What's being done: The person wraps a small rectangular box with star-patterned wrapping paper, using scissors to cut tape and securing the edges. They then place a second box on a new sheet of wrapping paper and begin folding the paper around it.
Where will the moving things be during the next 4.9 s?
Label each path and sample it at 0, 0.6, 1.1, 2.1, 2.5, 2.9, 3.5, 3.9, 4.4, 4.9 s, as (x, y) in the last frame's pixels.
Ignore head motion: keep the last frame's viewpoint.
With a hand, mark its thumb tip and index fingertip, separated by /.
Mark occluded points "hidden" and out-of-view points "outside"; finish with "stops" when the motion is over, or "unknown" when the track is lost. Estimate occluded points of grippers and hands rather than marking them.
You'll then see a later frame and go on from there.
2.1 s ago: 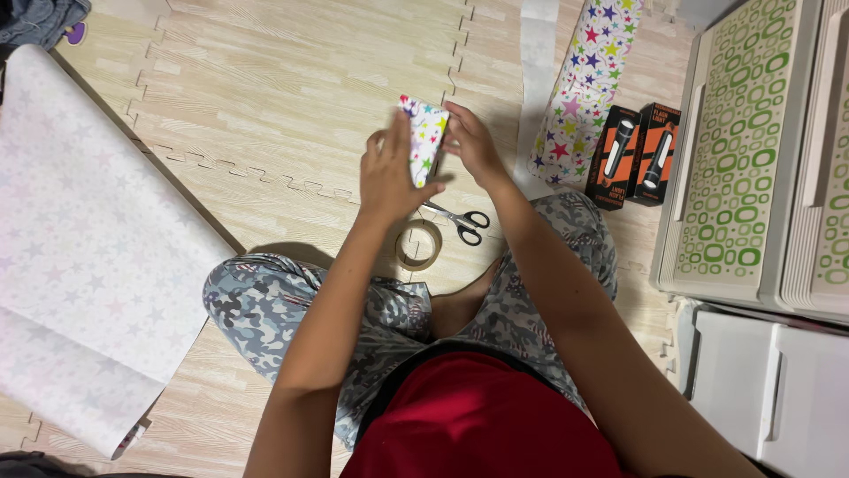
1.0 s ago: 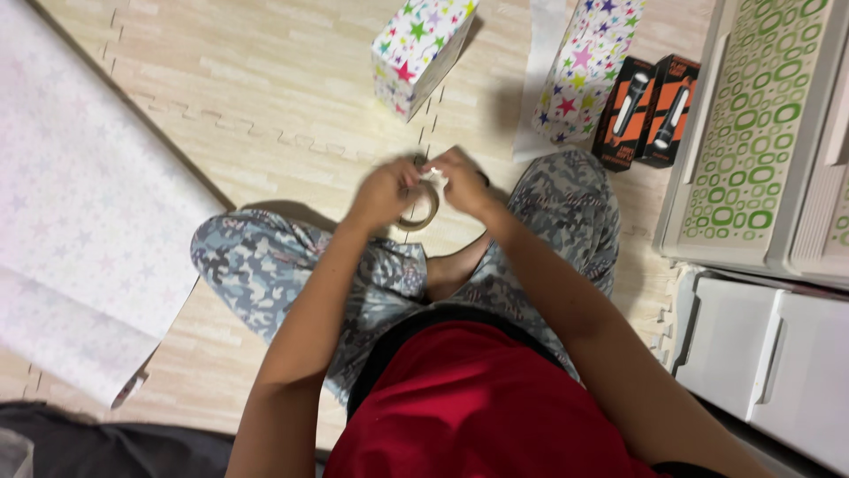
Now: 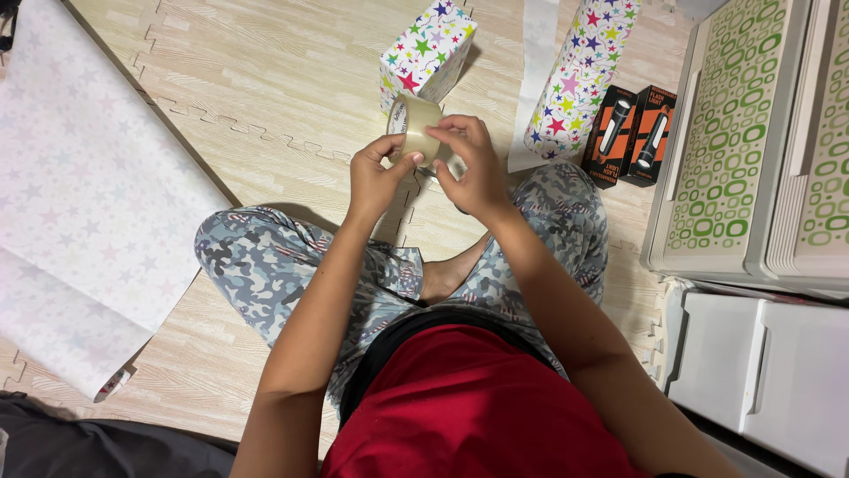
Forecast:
roll of clear tape: (414, 130) (407, 132) (407, 130) (405, 127) (400, 120) (406, 126) (416, 114) (417, 112) (426, 141) (409, 152)
left hand: (420, 157)/(413, 140) (394, 121)/(400, 122) (391, 116)/(402, 117) (362, 113)/(386, 117) (401, 121)/(399, 134) (375, 115)/(384, 120) (376, 118)/(368, 129) (431, 165)/(418, 143) (425, 160)/(419, 150) (410, 151)/(393, 128)
right hand: (436, 164)/(427, 129) (438, 159)/(435, 118) (425, 162)/(420, 113) (416, 170)/(430, 122) (412, 156)/(419, 112) (410, 168)/(422, 122) (427, 150)/(436, 97) (430, 134)/(433, 108) (449, 127)/(449, 123) (432, 132)/(431, 131)

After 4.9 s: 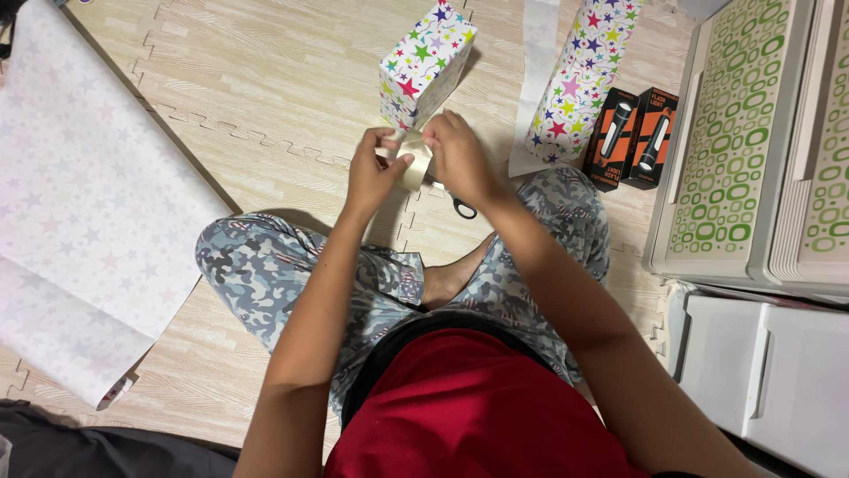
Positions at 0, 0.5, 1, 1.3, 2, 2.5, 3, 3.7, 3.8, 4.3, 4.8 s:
roll of clear tape: (409, 159) (418, 152) (424, 159) (406, 157) (402, 199) (397, 213) (398, 216) (384, 202) (391, 203) stops
black-handled scissors: (456, 200) (456, 200) (456, 200) (456, 200) (458, 193) (464, 185) (457, 181) (454, 190) stops
piece of clear tape: hidden hidden hidden hidden hidden hidden hidden (419, 163) (422, 165) (424, 127) (419, 109)
left hand: (409, 158)/(392, 135) (429, 143)/(420, 111) (425, 135)/(427, 128) (413, 138)/(410, 123) (396, 187)/(402, 141) (393, 203)/(408, 158) (396, 208)/(413, 158) (407, 201)/(423, 153) (409, 206)/(426, 158) (419, 167)/(416, 121) (416, 148)/(414, 102)
right hand: (431, 140)/(430, 138) (444, 128)/(441, 125) (437, 123)/(434, 120) (483, 117)/(483, 109) (460, 192)/(461, 202) (475, 199)/(486, 196) (473, 199)/(483, 197) (463, 211)/(478, 195) (465, 209)/(478, 191) (441, 137)/(435, 118) (429, 101)/(422, 95)

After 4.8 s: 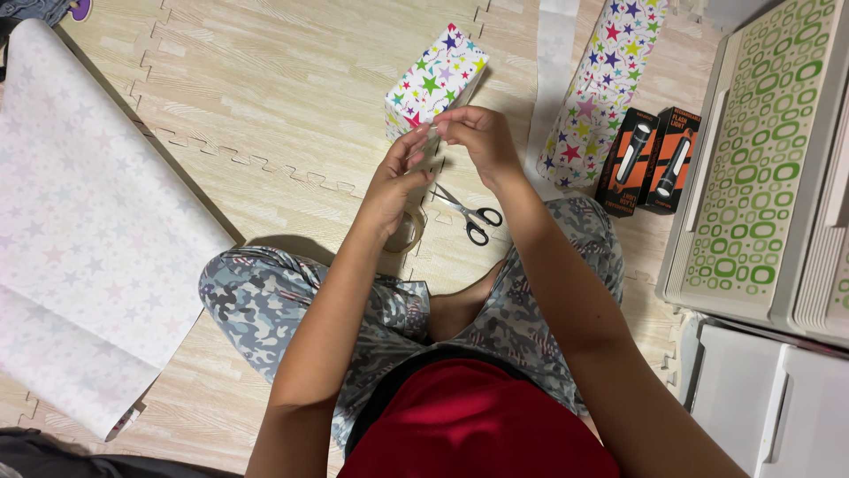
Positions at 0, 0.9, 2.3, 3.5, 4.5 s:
piece of clear tape: (431, 135) (429, 105) hidden hidden hidden
left hand: (428, 178)/(426, 128) (428, 118)/(406, 96) (425, 106)/(403, 99) (440, 136)/(405, 102) (440, 140)/(413, 102)
right hand: (442, 126)/(435, 119) (428, 94)/(431, 90) (421, 101)/(436, 39) (433, 83)/(470, 23) (485, 70)/(496, 39)

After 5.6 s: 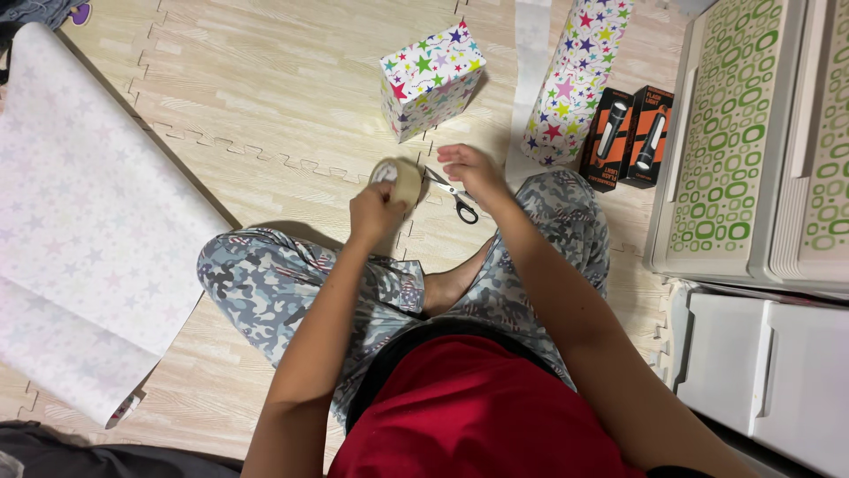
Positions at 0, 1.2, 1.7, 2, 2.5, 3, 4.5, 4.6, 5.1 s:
roll of clear tape: (395, 185) (421, 158) (415, 158) (419, 161) (430, 161) (412, 176) (396, 224) (396, 223) (393, 217)
black-handled scissors: (455, 194) (455, 194) (455, 194) (455, 194) (455, 194) (455, 194) (463, 182) stops
left hand: (402, 203)/(398, 198) (424, 183)/(421, 170) (419, 174)/(405, 176) (424, 169)/(392, 123) (426, 141)/(424, 127) (409, 164)/(407, 151) (394, 212)/(410, 171) (393, 212)/(409, 170) (393, 209)/(400, 147)
right hand: (448, 169)/(440, 152) (432, 138)/(435, 136) (430, 144)/(431, 142) (428, 135)/(430, 132) (431, 131)/(436, 128) (461, 115)/(460, 115) (469, 203)/(487, 198) (469, 202)/(491, 197) (469, 198)/(495, 194)

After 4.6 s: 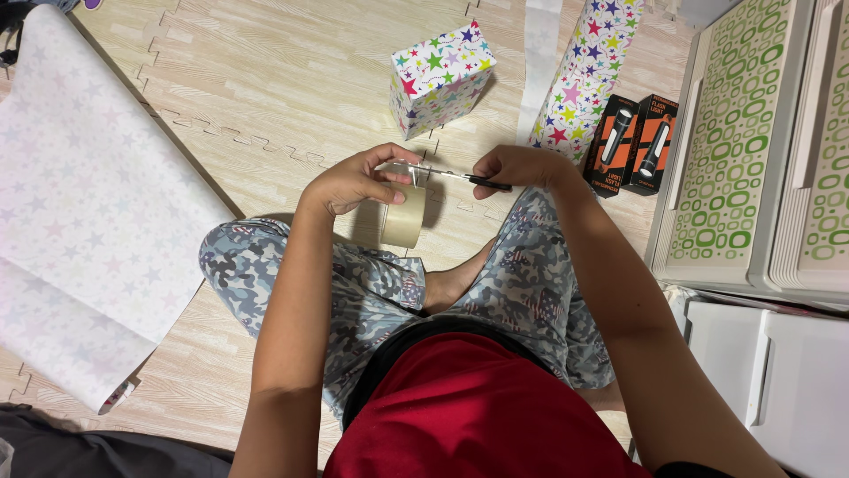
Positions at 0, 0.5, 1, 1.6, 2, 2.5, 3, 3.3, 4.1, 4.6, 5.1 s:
box wrapped in star-patterned paper: (442, 78) (442, 78) (442, 78) (442, 78) (442, 78) (424, 68) stops
roll of clear tape: (402, 215) (398, 210) (391, 195) stops
black-handled scissors: (468, 178) (471, 175) (460, 182) (460, 195) stops
piece of clear tape: hidden (409, 150) (420, 158) (425, 143) (445, 106) (411, 90) (409, 101) (416, 99) (419, 102) hidden hidden
left hand: (400, 204)/(417, 162) (398, 201)/(408, 141) (421, 200)/(422, 155) (424, 183)/(424, 142) (412, 126)/(359, 56) (437, 122)/(397, 90) (392, 100)/(396, 99) (403, 98)/(400, 99) (416, 108)/(413, 99) (423, 127)/(420, 110) (422, 130)/(419, 110)
right hand: (474, 197)/(496, 193) (474, 194)/(499, 191) (467, 204)/(484, 193) (430, 140)/(432, 136) (454, 94)/(457, 96) (419, 89)/(423, 89) (423, 101)/(430, 94) (423, 99)/(429, 93) (423, 105)/(434, 97) (421, 105)/(438, 61) (426, 94)/(445, 92)

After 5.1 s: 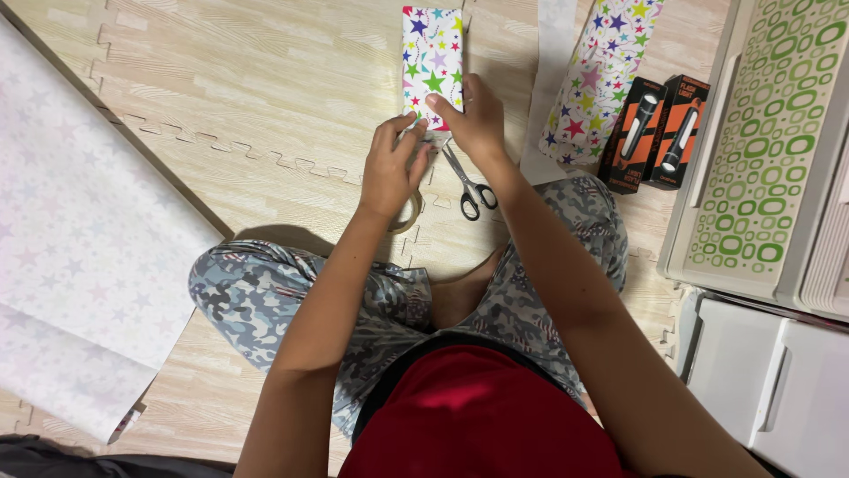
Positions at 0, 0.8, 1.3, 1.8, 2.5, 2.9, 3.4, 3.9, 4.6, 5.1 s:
box wrapped in star-patterned paper: (432, 73) (430, 75) (427, 82) (389, 102) (411, 124) stops
roll of clear tape: (401, 208) (401, 208) (401, 208) (401, 208) (395, 212) (412, 197) (421, 207) (419, 217) (413, 213) (410, 192)
left hand: (427, 148)/(423, 126) (413, 156)/(389, 116) (419, 161)/(398, 120) (446, 185)/(450, 167) (414, 247)/(406, 208) (422, 219)/(416, 205) (428, 239)/(422, 218) (423, 250)/(417, 229) (421, 214)/(418, 204) (422, 195)/(376, 164)
right hand: (431, 99)/(453, 92) (405, 125)/(449, 83) (431, 138)/(447, 94) (425, 138)/(434, 71) (454, 149)/(486, 87) (445, 205)/(451, 164) (440, 185)/(437, 170) (443, 174)/(436, 176) (428, 196)/(431, 196) (425, 193)/(427, 192)

